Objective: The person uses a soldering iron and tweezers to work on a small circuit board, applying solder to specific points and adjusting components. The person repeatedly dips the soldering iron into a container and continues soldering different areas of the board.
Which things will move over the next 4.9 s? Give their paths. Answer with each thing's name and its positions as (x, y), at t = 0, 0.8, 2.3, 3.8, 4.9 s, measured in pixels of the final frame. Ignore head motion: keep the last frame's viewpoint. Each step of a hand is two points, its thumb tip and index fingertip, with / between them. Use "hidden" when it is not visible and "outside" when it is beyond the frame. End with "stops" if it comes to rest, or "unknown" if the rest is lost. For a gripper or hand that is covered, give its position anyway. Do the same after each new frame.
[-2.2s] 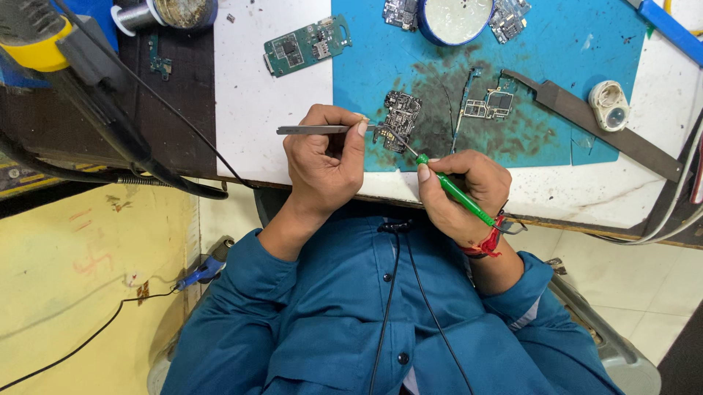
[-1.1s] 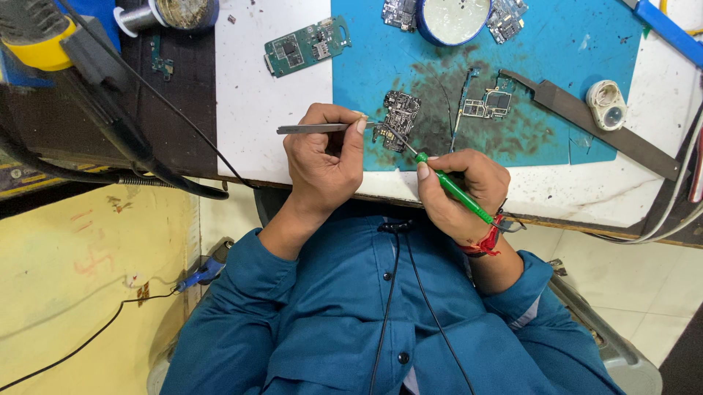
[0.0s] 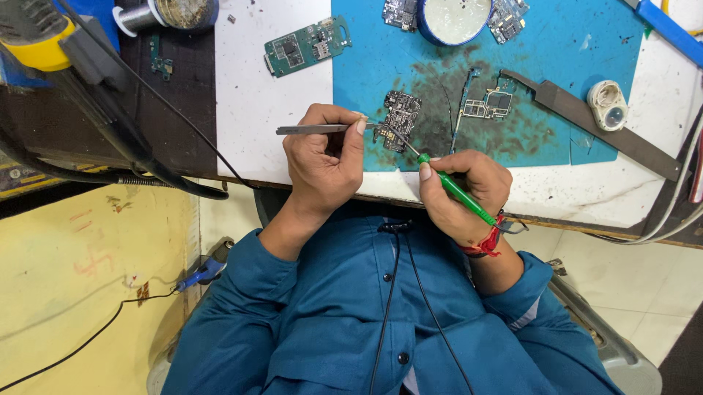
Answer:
metal tweezers: (326, 128) (320, 131) (337, 132) stops
green soldering iron: (448, 182) (440, 156) (442, 188) stops
right hand: (426, 163)/(436, 164) (404, 162)/(427, 131) (426, 174)/(437, 174) stops

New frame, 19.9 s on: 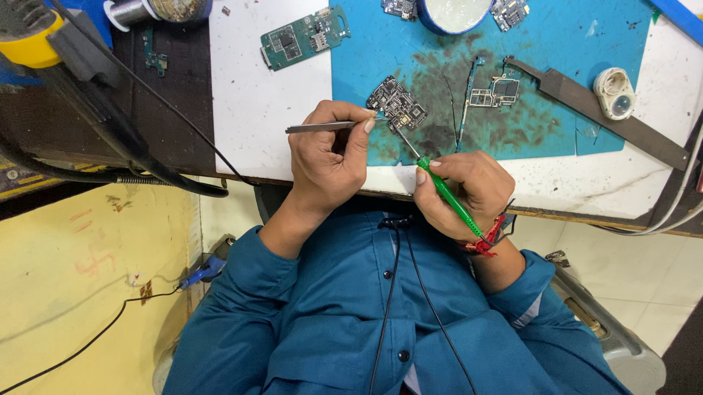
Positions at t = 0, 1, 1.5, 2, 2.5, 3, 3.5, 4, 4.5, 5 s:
metal tweezers: (337, 125) (337, 126) (336, 126) (338, 125) (338, 125) (337, 127) (332, 125) (326, 125) (324, 141) (310, 134)
green soldering iron: (439, 184) (440, 183) (440, 181) (440, 183) (438, 184) (440, 183) (444, 183) (446, 182) (447, 143) (415, 111)
left hand: (369, 119)/(365, 117) (369, 119)/(365, 117) (369, 119)/(366, 117) (369, 119)/(366, 117) (368, 119)/(367, 117) (369, 118)/(367, 116) (367, 118)/(364, 114) (360, 117)/(354, 112) (360, 124)/(354, 117) (344, 118)/(337, 111)
right hand: (421, 170)/(436, 166) (423, 168)/(437, 166) (424, 167)/(438, 165) (423, 168)/(439, 166) (422, 169)/(437, 166) (423, 168)/(439, 166) (426, 169)/(441, 166) (430, 171)/(443, 164) (432, 159)/(434, 123) (386, 139)/(397, 96)

